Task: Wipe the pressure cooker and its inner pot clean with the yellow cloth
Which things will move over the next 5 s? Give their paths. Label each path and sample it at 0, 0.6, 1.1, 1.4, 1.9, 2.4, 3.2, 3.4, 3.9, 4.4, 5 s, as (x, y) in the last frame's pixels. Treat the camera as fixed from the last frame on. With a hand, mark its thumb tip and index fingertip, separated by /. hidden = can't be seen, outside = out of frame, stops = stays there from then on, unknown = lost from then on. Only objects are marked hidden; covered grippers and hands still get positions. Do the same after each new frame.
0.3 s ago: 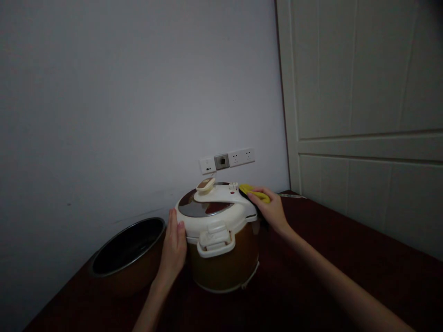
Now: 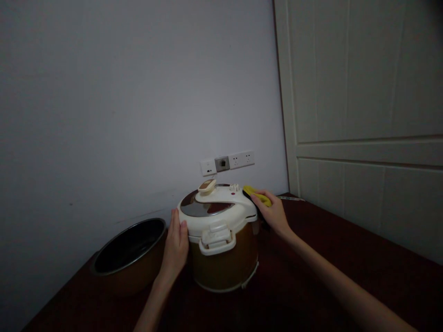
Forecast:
yellow cloth: (255, 196) (251, 182) (212, 200) (217, 200) (222, 184) (221, 178) (215, 187) (219, 186) (217, 187) (212, 206) (182, 218)
left hand: (183, 222)/(177, 210) (184, 222)/(178, 209) (184, 223)/(178, 209) (184, 223)/(179, 210) (184, 223)/(180, 209) (185, 223)/(180, 209) (185, 223)/(180, 209) (186, 223)/(181, 209) (186, 223)/(180, 209) (186, 223)/(181, 208) (174, 211)/(182, 204)
right hand: (252, 196)/(252, 197) (253, 182)/(246, 176) (210, 202)/(205, 200) (215, 202)/(210, 204) (219, 184)/(215, 181) (219, 183)/(217, 180) (220, 188)/(217, 186) (223, 185)/(220, 184) (219, 188)/(219, 186) (208, 203)/(209, 200) (183, 219)/(177, 214)

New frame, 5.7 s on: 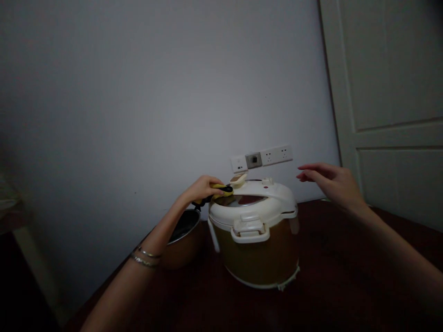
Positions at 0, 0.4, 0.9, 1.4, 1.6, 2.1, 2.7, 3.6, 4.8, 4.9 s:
yellow cloth: (219, 192) (222, 190) (215, 190) (219, 183) (221, 183) (211, 199) (225, 250) (321, 241) hidden hidden
left hand: (225, 193)/(227, 190) (231, 190)/(228, 189) (227, 188)/(225, 188) (225, 179)/(225, 179) (225, 182)/(227, 182) (209, 199)/(211, 200) (234, 234)/(236, 231) (235, 221)/(242, 228) (237, 226)/(243, 232) (237, 227)/(244, 233)
right hand: (304, 170)/(300, 171) (296, 176)/(292, 175) (291, 182)/(286, 180) (292, 183)/(287, 182) (291, 184)/(287, 183) (290, 183)/(285, 182) (277, 228)/(267, 209) (319, 239)/(327, 240) (216, 271)/(216, 271) unknown

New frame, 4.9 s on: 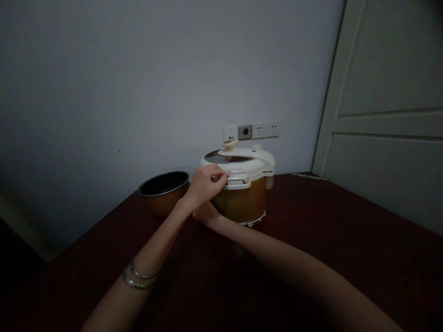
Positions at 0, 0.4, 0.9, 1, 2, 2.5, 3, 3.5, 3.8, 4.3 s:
yellow cloth: hidden (228, 216) (232, 215) (217, 208) (259, 200) (211, 189) (210, 189) (251, 208) (256, 184) (267, 235)
left hand: (226, 175)/(230, 180) (225, 176)/(230, 180) (193, 163)/(197, 166) (191, 169)/(194, 171) (199, 178)/(202, 177) (199, 178)/(202, 179) (198, 178)/(200, 178) (205, 169)/(209, 169) (214, 173)/(220, 174) (203, 162)/(209, 160)

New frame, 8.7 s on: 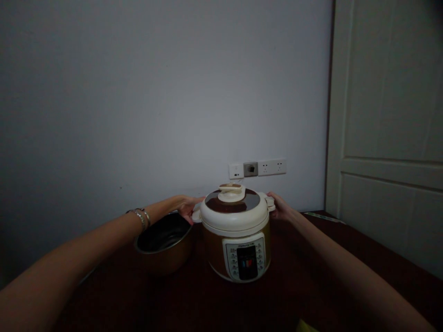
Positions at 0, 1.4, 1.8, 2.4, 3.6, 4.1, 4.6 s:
yellow cloth: (306, 326) (295, 298) (271, 223) (273, 220) (237, 280) (263, 274) (295, 299)
right hand: (265, 197)/(268, 204) (306, 313)/(294, 289) (270, 221)/(263, 220) (272, 222)/(268, 216) (236, 303)/(227, 294) (264, 296)/(255, 291) (292, 292)/(277, 276)

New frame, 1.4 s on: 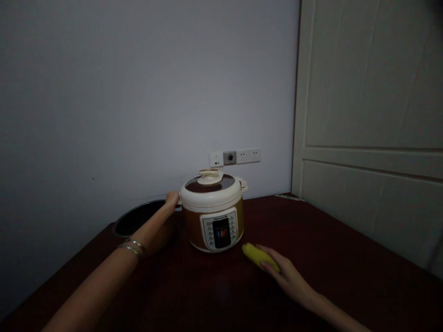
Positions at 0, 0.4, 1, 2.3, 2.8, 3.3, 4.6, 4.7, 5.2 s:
yellow cloth: (260, 257) (245, 203) (246, 200) (214, 252) (236, 244) (258, 257) (263, 260) stops
right hand: (264, 263)/(257, 249) (243, 200)/(238, 200) (244, 201)/(242, 197) (211, 268)/(204, 263) (235, 259)/(228, 257) (255, 250)/(245, 240) (242, 179)/(243, 188) (243, 179)/(244, 188) (243, 178)/(246, 193)

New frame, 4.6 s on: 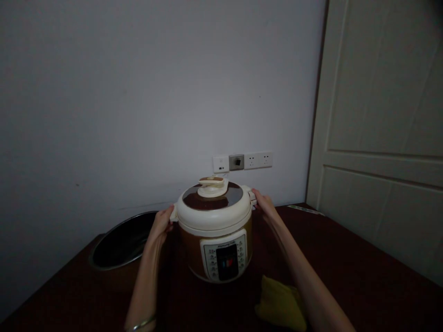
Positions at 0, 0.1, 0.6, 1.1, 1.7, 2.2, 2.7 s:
right hand: (253, 190)/(254, 201) (253, 190)/(255, 202) (254, 189)/(258, 208) (209, 178)/(213, 172) (197, 187)/(205, 183) (199, 181)/(206, 178) (212, 159)/(214, 160)

